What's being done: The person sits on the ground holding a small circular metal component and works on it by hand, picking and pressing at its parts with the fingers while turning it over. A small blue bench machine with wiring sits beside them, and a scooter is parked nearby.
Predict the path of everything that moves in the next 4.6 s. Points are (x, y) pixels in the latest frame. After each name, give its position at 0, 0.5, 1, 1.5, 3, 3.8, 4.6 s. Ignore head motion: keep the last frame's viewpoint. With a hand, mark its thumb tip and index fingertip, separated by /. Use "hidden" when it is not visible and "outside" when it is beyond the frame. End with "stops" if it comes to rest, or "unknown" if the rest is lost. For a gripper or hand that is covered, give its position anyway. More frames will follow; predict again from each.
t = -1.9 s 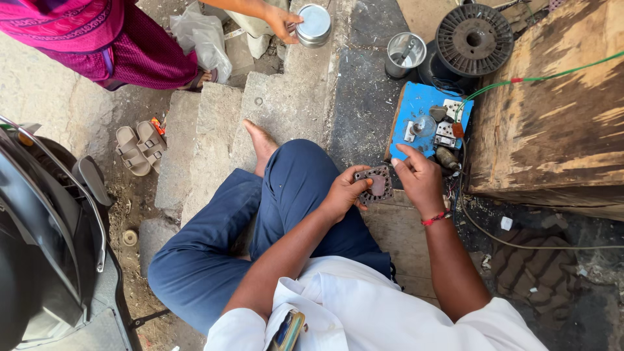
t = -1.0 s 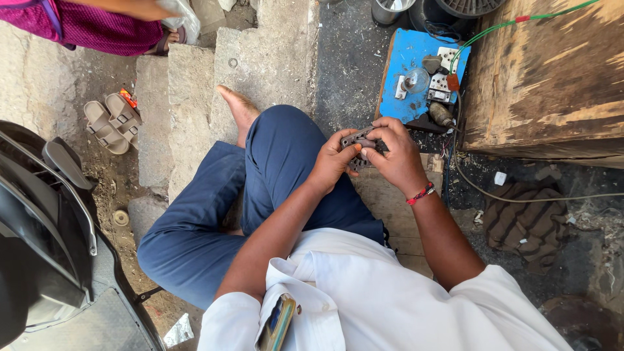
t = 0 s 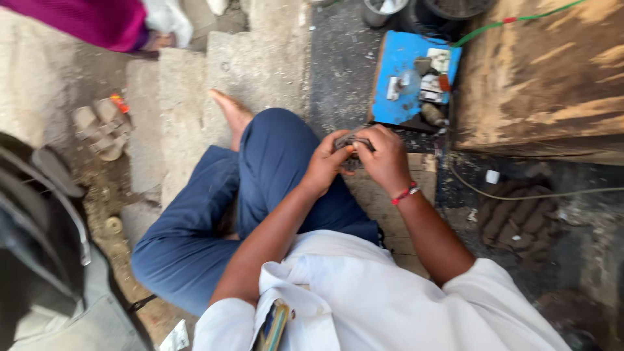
left hand: (350, 148)/(349, 132) (352, 147)/(351, 132) (354, 148)/(354, 133) (354, 154)/(354, 134) (352, 152)/(354, 133) (355, 141)/(356, 121) (351, 154)/(352, 135)
right hand: (357, 143)/(360, 136) (357, 140)/(355, 134) (358, 138)/(356, 131) (357, 140)/(355, 134) (359, 139)/(356, 131) (354, 128)/(354, 121) (359, 135)/(359, 131)

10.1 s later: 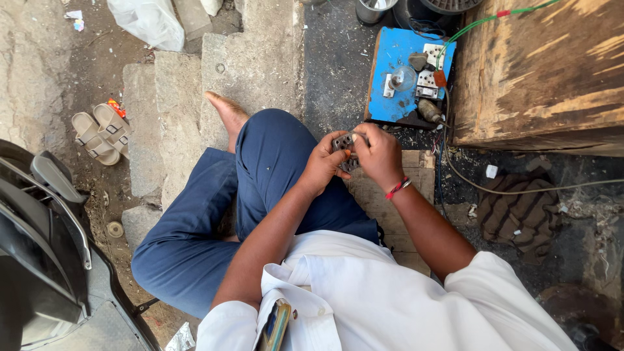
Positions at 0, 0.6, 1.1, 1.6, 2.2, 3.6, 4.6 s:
small piece of sandpaper: (362, 137) (366, 132) (357, 139) (358, 137) (360, 135) (369, 135) (375, 132)

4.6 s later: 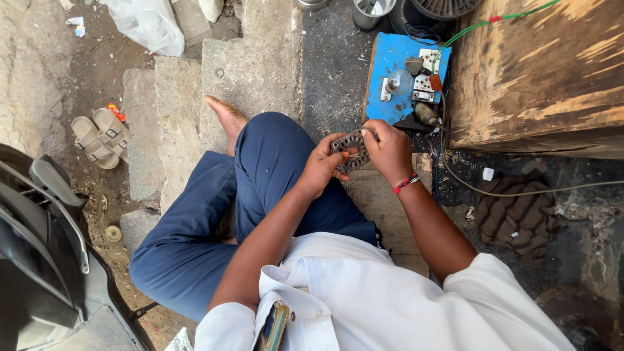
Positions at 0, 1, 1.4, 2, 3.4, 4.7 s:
small piece of sandpaper: (372, 135) (371, 138) (383, 137) (380, 131) (378, 129) (358, 144)
right hand: (363, 131)/(365, 128) (370, 127)/(365, 124) (386, 124)/(380, 120) (380, 123)/(380, 115) (369, 129)/(369, 125) (351, 144)/(351, 138)

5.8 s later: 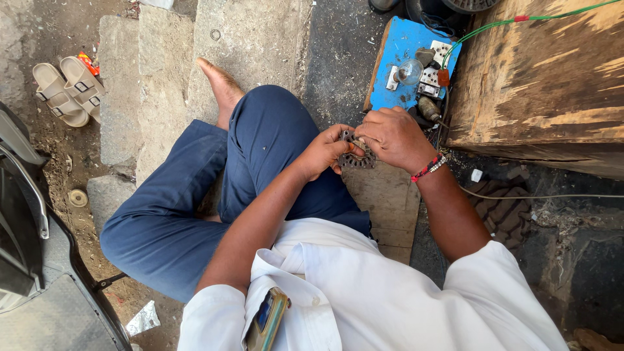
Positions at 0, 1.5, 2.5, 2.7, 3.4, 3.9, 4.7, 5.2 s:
right hand: (362, 140)/(359, 136) (361, 137)/(357, 133) (361, 137)/(358, 131) (362, 137)/(357, 132) (361, 138)/(357, 132) (361, 136)/(361, 131) (355, 132)/(354, 128) (352, 131)/(353, 129)

